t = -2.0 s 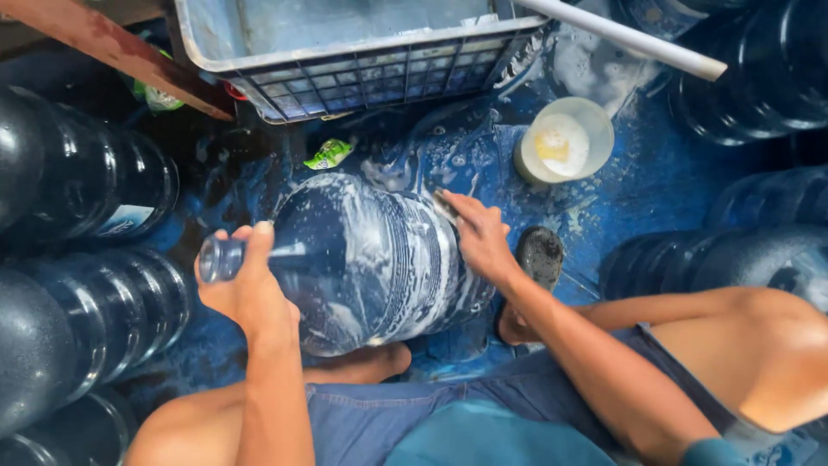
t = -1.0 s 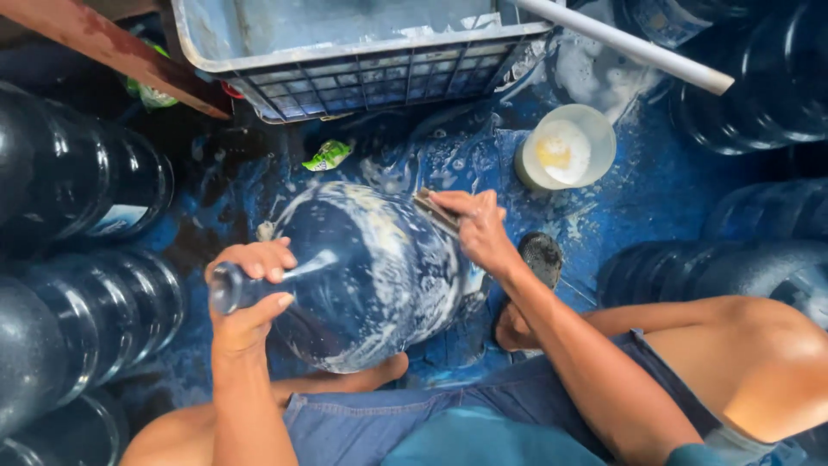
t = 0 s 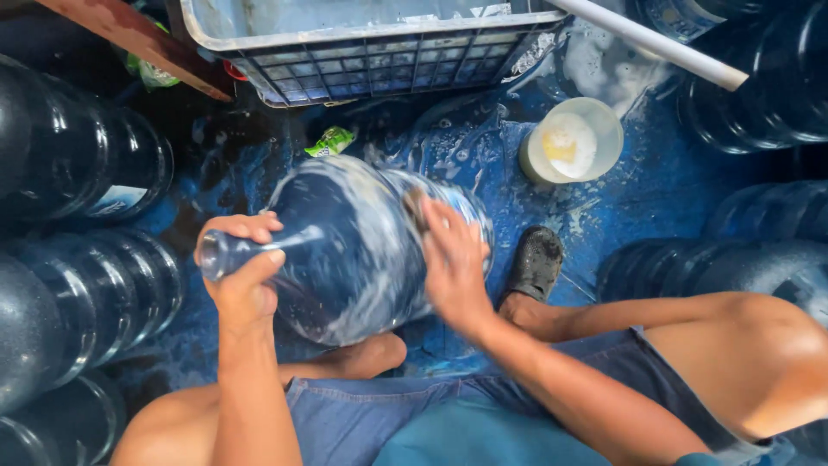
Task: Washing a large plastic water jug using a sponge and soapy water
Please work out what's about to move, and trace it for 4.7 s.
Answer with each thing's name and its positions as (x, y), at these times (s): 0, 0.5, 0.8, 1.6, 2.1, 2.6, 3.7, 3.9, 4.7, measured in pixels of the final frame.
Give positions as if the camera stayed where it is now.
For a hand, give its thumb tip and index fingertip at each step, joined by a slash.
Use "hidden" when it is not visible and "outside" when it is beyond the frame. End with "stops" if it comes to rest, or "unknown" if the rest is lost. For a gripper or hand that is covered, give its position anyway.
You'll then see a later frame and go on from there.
large soapy blue water jug: (369, 250) (363, 264) (357, 253) (358, 254) (366, 265) (358, 253) (366, 272) (356, 269) (378, 290)
small scrubbing sponge: (418, 210) (427, 202) (417, 212) (426, 205) (419, 193) (416, 204) (333, 190) (390, 185) (361, 188)
left hand: (282, 253)/(244, 241) (309, 279)/(273, 258) (293, 260)/(252, 244) (291, 263)/(249, 246) (311, 282)/(275, 262) (298, 250)/(261, 240) (366, 265)/(359, 247) (358, 263)/(338, 246) (394, 301)/(392, 277)
right hand: (430, 237)/(418, 199) (439, 225)/(422, 192) (423, 244)/(420, 200) (433, 226)/(419, 191) (435, 187)/(427, 167) (427, 226)/(423, 193) (376, 194)/(347, 192) (422, 208)/(386, 176) (411, 202)/(360, 182)

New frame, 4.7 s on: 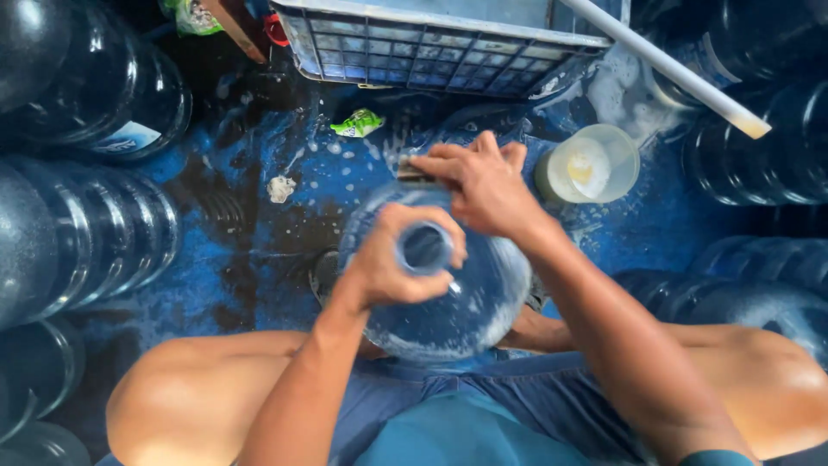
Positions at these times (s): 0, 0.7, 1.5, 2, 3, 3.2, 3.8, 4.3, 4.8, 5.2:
large soapy blue water jug: (435, 269) (418, 235) (413, 234) (440, 254) (409, 195) (405, 192) (413, 209) (404, 220) (407, 224) (420, 206)
small scrubbing sponge: (415, 171) (458, 179) (483, 175) (418, 152) (574, 156) (555, 139) (501, 190) (510, 208) (507, 213) (513, 221)
left hand: (448, 282)/(452, 258) (401, 221)/(380, 201) (390, 223)/(364, 206) (437, 256)/(430, 232) (289, 160)/(247, 159) (284, 155)/(244, 162) (314, 163)/(287, 150) (310, 174)/(272, 160) (318, 186)/(276, 169) (329, 212)/(285, 181)
right hand: (462, 192)/(415, 164) (502, 214)/(457, 168) (498, 201)/(488, 159) (459, 152)/(416, 142) (578, 175)/(577, 164) (557, 149)/(561, 132) (499, 214)/(504, 185) (514, 226)/(515, 203) (507, 228)/(513, 208) (502, 240)/(520, 212)

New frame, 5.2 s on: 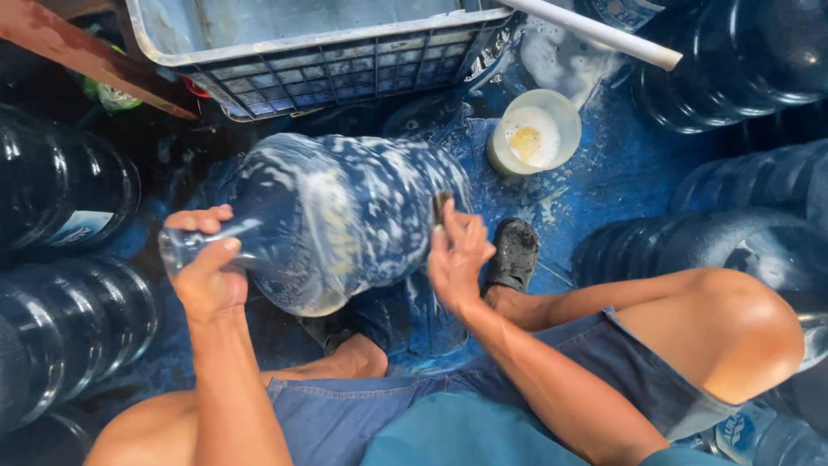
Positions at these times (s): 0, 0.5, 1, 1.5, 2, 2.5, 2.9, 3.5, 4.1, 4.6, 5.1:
large soapy blue water jug: (336, 220) (333, 230) (332, 226) (330, 218) (331, 217) (337, 222) (337, 232) (334, 238) (338, 247) (344, 254) (346, 257)
small scrubbing sponge: (441, 210) (455, 204) (433, 207) (456, 219) (435, 213) (418, 215) (424, 207) (414, 196) (447, 208) (416, 199) (428, 208)
left hand: (243, 249)/(190, 232) (229, 211)/(187, 206) (220, 207)/(183, 206) (207, 206)/(177, 211) (200, 204)/(170, 209) (229, 214)/(190, 210) (237, 219)/(195, 208) (204, 197)/(175, 206) (222, 201)/(176, 214) (239, 202)/(202, 200) (243, 214)/(204, 207)
right hand: (437, 231)/(444, 200) (459, 223)/(459, 197) (440, 227)/(433, 200) (453, 227)/(459, 208) (440, 210)/(418, 215) (436, 230)/(418, 210) (440, 226)/(419, 203) (428, 212)/(409, 189) (458, 220)/(446, 196) (428, 219)/(411, 187) (442, 222)/(432, 204)

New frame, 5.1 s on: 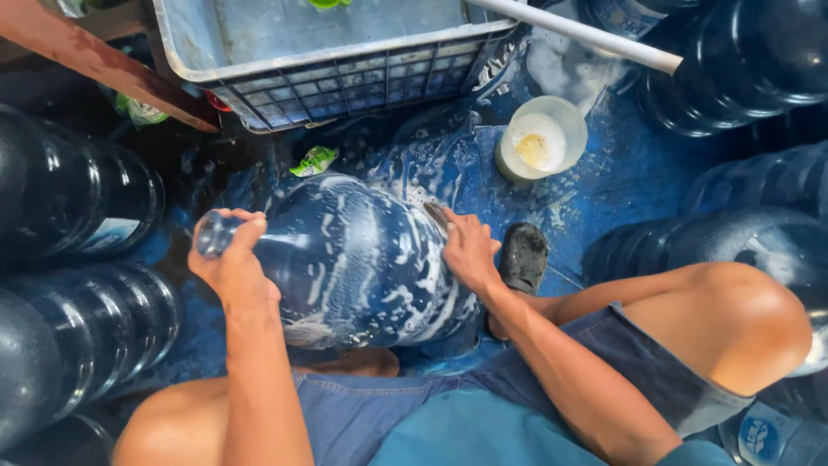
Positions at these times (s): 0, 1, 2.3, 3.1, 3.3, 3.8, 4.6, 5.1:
large soapy blue water jug: (360, 264) (348, 239) (355, 251) (352, 260) (352, 257) (354, 261) (339, 248) (340, 251)
small scrubbing sponge: (437, 216) (442, 191) (431, 195) (461, 195) (406, 209) (425, 202) (386, 199) (412, 199)
left hand: (264, 223)/(227, 217) (265, 233)/(224, 225) (252, 221)/(217, 221) (255, 233)/(217, 225) (253, 231)/(216, 224) (267, 266)/(230, 242) (254, 256)/(217, 232) (262, 257)/(228, 236)
right hand: (452, 230)/(441, 213) (463, 216)/(436, 187) (456, 215)/(427, 181) (475, 206)/(465, 186) (432, 228)/(405, 203) (443, 216)/(425, 191) (405, 228)/(387, 189) (429, 223)/(411, 191)

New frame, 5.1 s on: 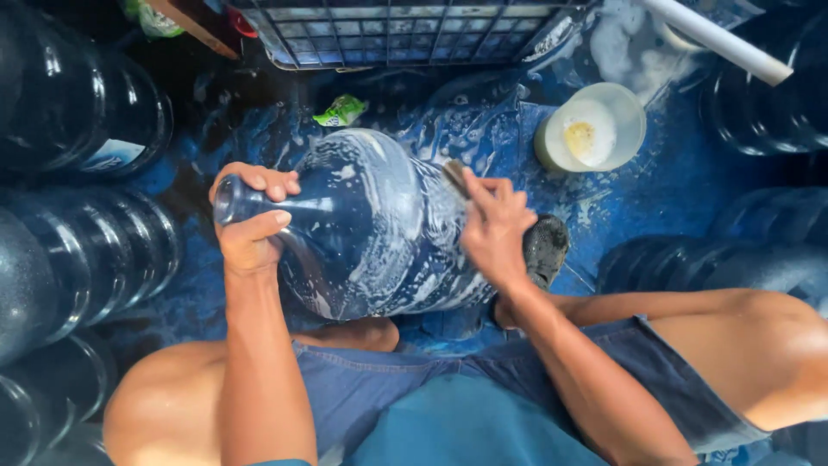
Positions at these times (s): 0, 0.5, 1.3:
small scrubbing sponge: (458, 180) (439, 170) (472, 232)
left hand: (291, 221)/(257, 193) (314, 231)/(286, 199) (304, 211)/(274, 184)
right hand: (471, 209)/(459, 172) (456, 193)/(440, 156) (472, 262)/(478, 227)

